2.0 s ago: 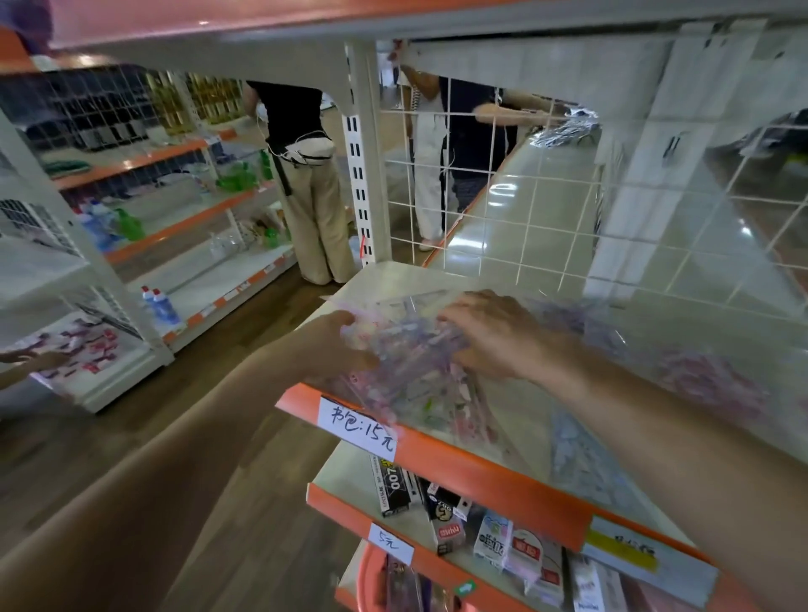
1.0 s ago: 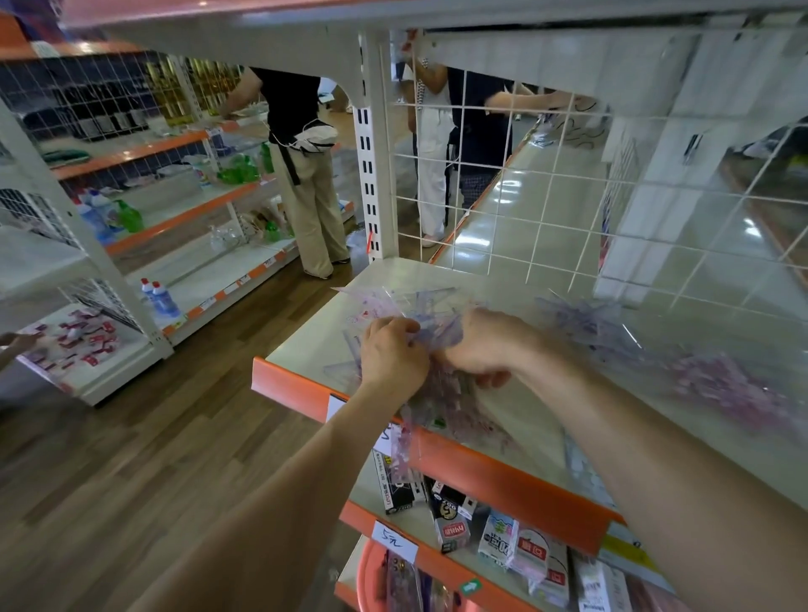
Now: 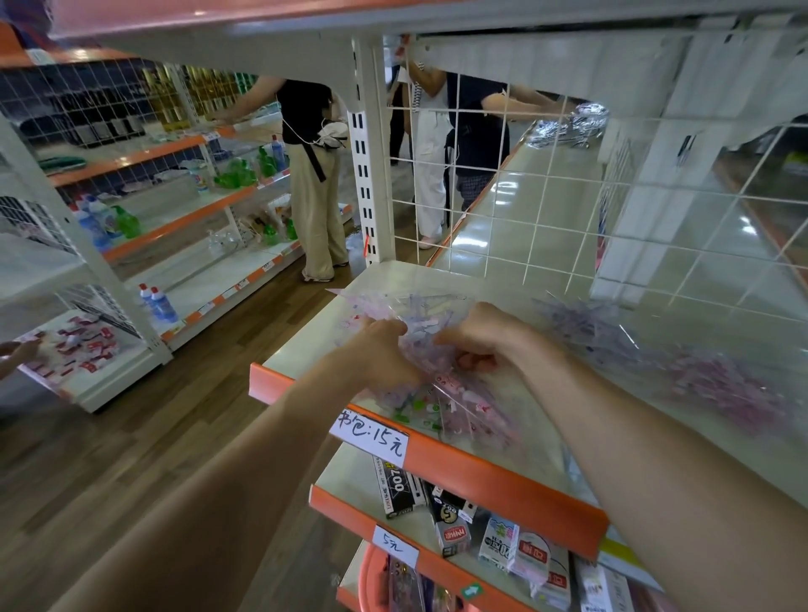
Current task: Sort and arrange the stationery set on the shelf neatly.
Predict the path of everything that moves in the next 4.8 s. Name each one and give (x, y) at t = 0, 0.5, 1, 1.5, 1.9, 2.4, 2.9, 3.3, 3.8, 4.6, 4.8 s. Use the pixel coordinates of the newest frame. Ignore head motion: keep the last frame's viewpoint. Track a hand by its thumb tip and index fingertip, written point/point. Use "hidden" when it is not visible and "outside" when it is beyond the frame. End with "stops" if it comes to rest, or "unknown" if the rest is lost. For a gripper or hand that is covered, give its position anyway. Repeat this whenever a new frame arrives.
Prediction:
mixed pile of wrapped set squares: (427, 351) (399, 349) stops
long pink wrapped ruler: hidden (474, 369) (465, 360) (508, 358) (685, 438) outside outside outside outside outside outside
purple wrapped set square: hidden hidden hidden hidden hidden hidden hidden hidden (783, 298) (800, 319) (716, 329)
pink wrapped set square: hidden hidden hidden hidden hidden hidden hidden hidden hidden (667, 326) (504, 323)
left hand: (431, 375)/(408, 327) (389, 335)/(390, 302) (388, 308)/(372, 302) (522, 293)/(535, 290) (790, 402)/(803, 412) outside outside outside outside (680, 308)/(704, 321) (520, 300)/(541, 309)
right hand: (433, 343)/(447, 343) (431, 335)/(437, 323) (437, 328)/(442, 331) (502, 296)/(521, 321) (762, 296)/(763, 290) outside outside outside outside outside (771, 327)/(769, 337)

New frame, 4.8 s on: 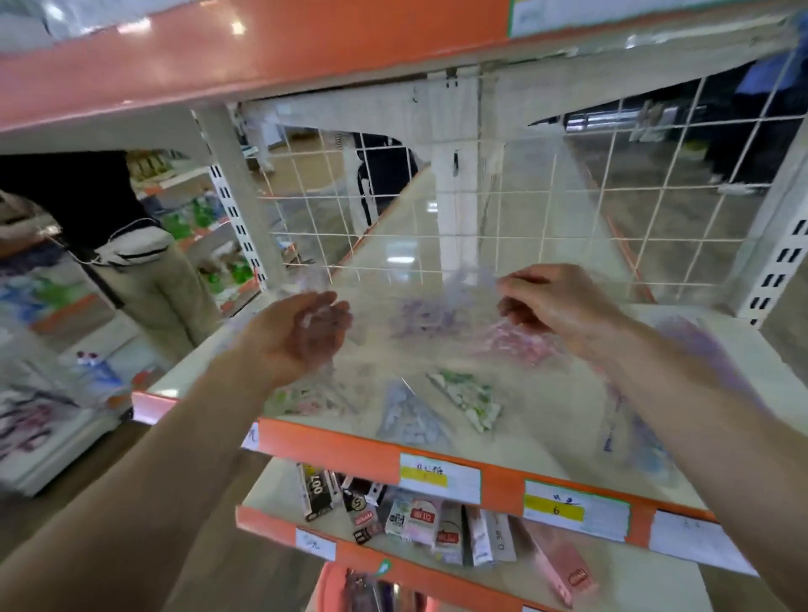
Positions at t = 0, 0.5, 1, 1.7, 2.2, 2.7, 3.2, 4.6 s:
purple wrapped set square: (467, 293) (420, 315) (401, 310) hidden hidden hidden hidden hidden
pink wrapped set square: (316, 315) (307, 325) (343, 320) (425, 292) (572, 277) (525, 328) hidden (539, 335)
clear wrapped ruler: hidden hidden hidden (367, 351) (446, 321) (410, 319) (534, 314) (644, 371)
left hand: (330, 296)/(340, 300) (330, 323)/(331, 325) (350, 335)/(368, 335) (386, 319)/(400, 319) (456, 308)/(470, 304) (410, 307)/(419, 294) (531, 301)/(542, 288) (510, 317)/(521, 302)
right hand: (499, 284)/(497, 292) (453, 312)/(448, 312) (387, 325)/(395, 331) (446, 265)/(443, 262) (602, 260)/(595, 256) (554, 301)/(559, 301) (549, 306)/(543, 301) (644, 344)/(636, 320)

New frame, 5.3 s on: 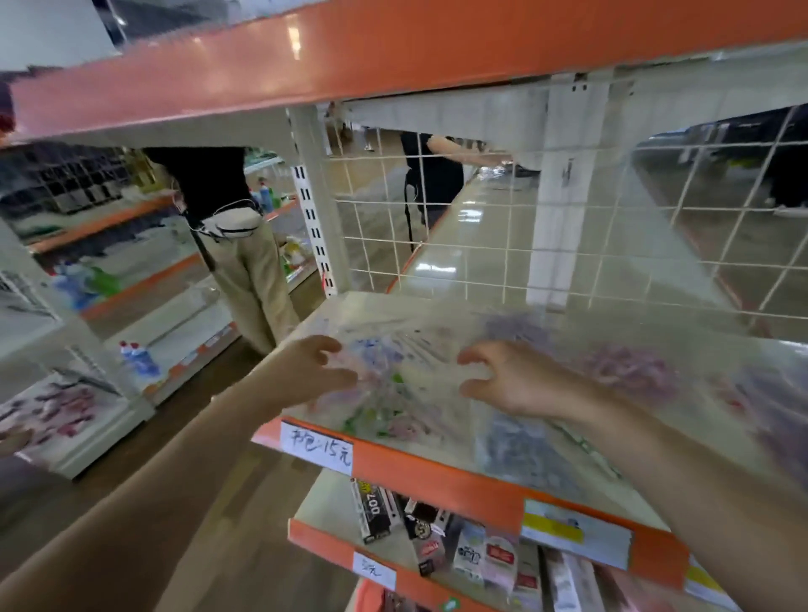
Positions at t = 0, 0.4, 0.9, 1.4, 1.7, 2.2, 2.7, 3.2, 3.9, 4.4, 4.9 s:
mixed pile of wrapped set squares: (379, 385) (348, 370) (351, 370) (340, 371) (308, 373) (310, 370) (328, 374) (344, 371) (344, 382) (327, 372) (327, 372)
blue wrapped set square: hidden hidden hidden hidden hidden hidden hidden hidden hidden (340, 349) (389, 347)
left hand: (359, 374)/(345, 345) (363, 378)/(353, 322) (372, 345)/(373, 339) (331, 327)/(312, 316) (328, 325)/(329, 319) (311, 388)/(330, 326) (338, 372)/(349, 334) (357, 366)/(360, 329) (343, 343)/(360, 329) (309, 331)/(304, 318) (397, 344)/(432, 347)
right hand: (455, 383)/(452, 354) (374, 414)/(396, 368) (379, 410)/(401, 401) (361, 342)/(403, 318) (325, 351)/(359, 326) (340, 349)/(355, 348) (351, 422)/(382, 407) (340, 410)/(383, 365) (346, 327)/(341, 356) (349, 352)/(364, 361) (399, 336)/(406, 339)

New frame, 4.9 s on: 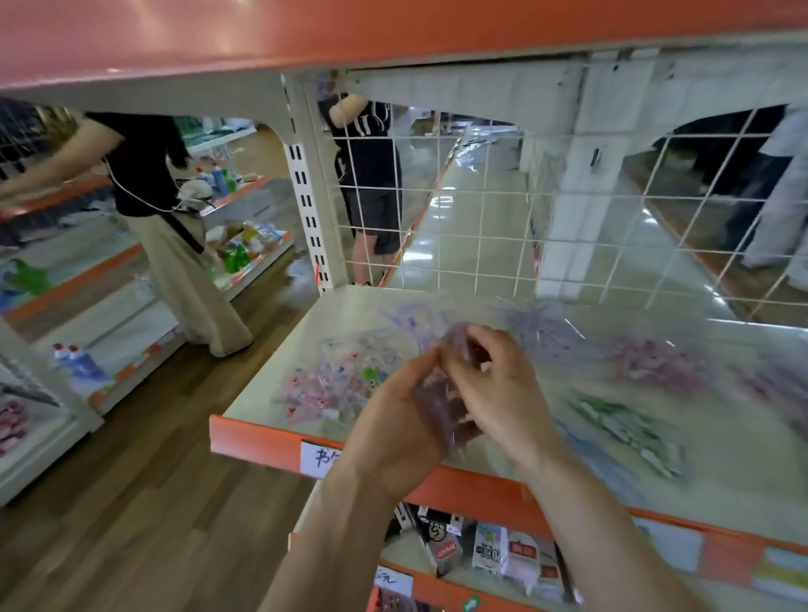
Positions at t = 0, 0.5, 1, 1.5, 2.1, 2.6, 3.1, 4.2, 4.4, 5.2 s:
purple wrapped set square: (448, 360) (540, 335) (548, 330) hidden hidden (573, 330) hidden hidden hidden hidden
blue wrapped set square: (429, 353) (458, 341) (449, 333) (520, 339) (469, 345) (497, 350) (556, 334) (567, 451) stops
pink wrapped set square: hidden hidden hidden (526, 359) (535, 332) (660, 355) hidden (672, 359) (672, 359) hidden
pale purple wrapped set square: hidden hidden hidden hidden (480, 413) (503, 417) (518, 399) (506, 394) (521, 347) (527, 329)
left hand: (441, 349)/(483, 353) (479, 361)/(490, 354) (474, 345)/(484, 338) (552, 384)/(565, 383) (494, 359)/(511, 358) (516, 364)/(537, 365) (552, 370)/(571, 374) (501, 384)/(512, 366) (486, 369)/(487, 341) (289, 353)/(288, 337)
right hand: (439, 340)/(443, 342) (534, 349)/(528, 359) (600, 308)/(592, 316) (521, 326)/(526, 317) (552, 341)/(544, 339) (685, 344)/(680, 357) (584, 324)/(568, 330) (515, 363)/(507, 365) (520, 345)/(523, 332) (364, 382)/(397, 371)

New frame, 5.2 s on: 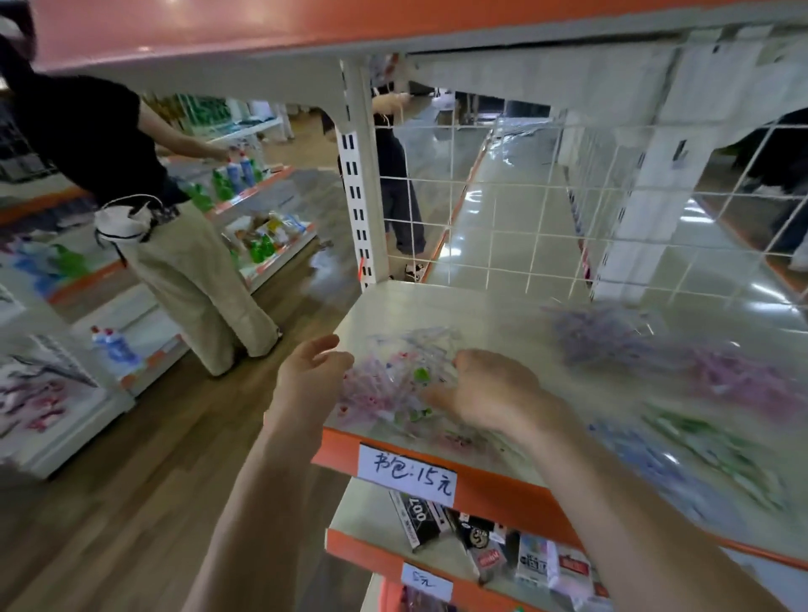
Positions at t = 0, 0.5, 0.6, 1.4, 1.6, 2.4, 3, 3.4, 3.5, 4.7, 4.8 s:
mixed pile of wrapped set squares: (401, 385) (416, 383) (418, 384) (427, 354) stops
green wrapped set square: (422, 377) (428, 374) (430, 374) (458, 342) (454, 337) (502, 384) (736, 415) (715, 445) stops
pink wrapped set square: hidden hidden hidden (414, 340) (415, 336) (433, 331) (533, 351) (626, 347) (636, 347) (668, 352) (667, 352)
pink wrapped set square: hidden hidden hidden (408, 365) (416, 359) (436, 358) (533, 379) (602, 380) (608, 382) (532, 376) (545, 368)
left hand: (345, 351)/(343, 334) (411, 406)/(407, 353) (415, 403)/(408, 347) (359, 370)/(363, 330) (371, 377)/(374, 344) (471, 338)/(485, 327) (567, 360)/(582, 356) (638, 385)/(652, 381) (643, 389)/(661, 383) (541, 354)/(549, 363) (560, 355)/(573, 366)
right hand: (422, 384)/(453, 373) (400, 395)/(434, 383) (404, 396)/(438, 387) (435, 364)/(443, 332) (448, 348)/(448, 319) (524, 352)/(520, 344) (772, 394)/(747, 398) (754, 376)/(734, 375) (708, 359)/(684, 373) (705, 327)/(706, 339) (704, 326)/(707, 341)

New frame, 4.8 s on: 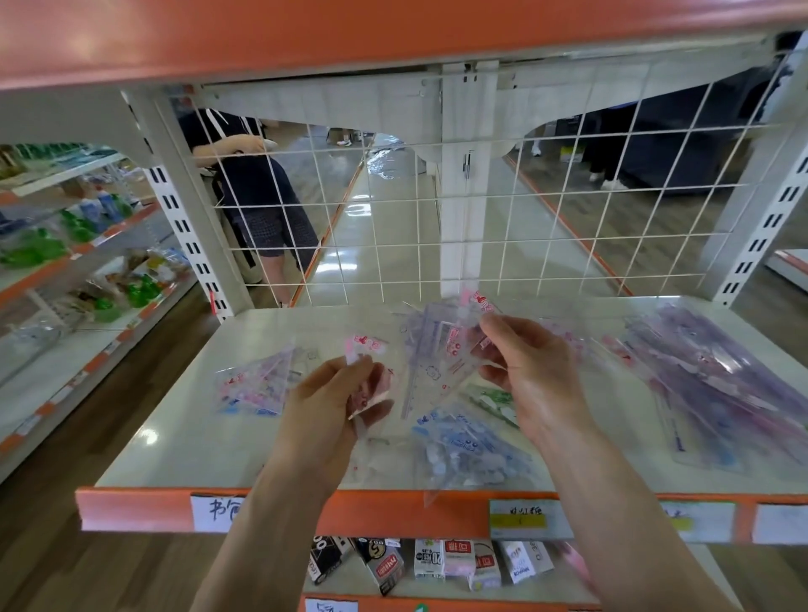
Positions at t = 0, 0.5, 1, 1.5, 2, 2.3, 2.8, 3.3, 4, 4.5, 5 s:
mixed pile of wrapped set squares: (259, 382) (259, 382) (259, 382) (259, 382) (259, 382) (274, 397) (221, 394) (185, 395) (189, 402) (130, 403) (105, 375)
pink wrapped set square: (461, 341) (510, 339) (509, 339) (541, 340) (542, 342) (542, 342) (542, 342) (542, 342) (542, 342) hidden hidden
pink wrapped set square: (367, 376) (390, 334) (453, 330) (541, 350) (542, 346) (542, 346) (542, 346) (542, 346) (542, 346) hidden hidden
left hand: (373, 362)/(378, 370) (391, 333)/(395, 338) (457, 323)/(459, 329) (375, 325)/(385, 327) (236, 348)/(231, 336) (263, 371)/(269, 356) (187, 353)/(196, 354) (163, 370)/(171, 386) (177, 378)/(181, 400) (150, 405)/(164, 416) (112, 369)/(142, 371)
right hand: (479, 314)/(477, 327) (529, 314)/(518, 334) (526, 324)/(515, 333) (548, 307)/(557, 322) (300, 468)/(318, 400) (279, 438)/(295, 402) (234, 414)/(263, 360) (177, 405)/(212, 365) (170, 433)/(218, 385) (132, 420)/(160, 398) (171, 358)/(175, 339)

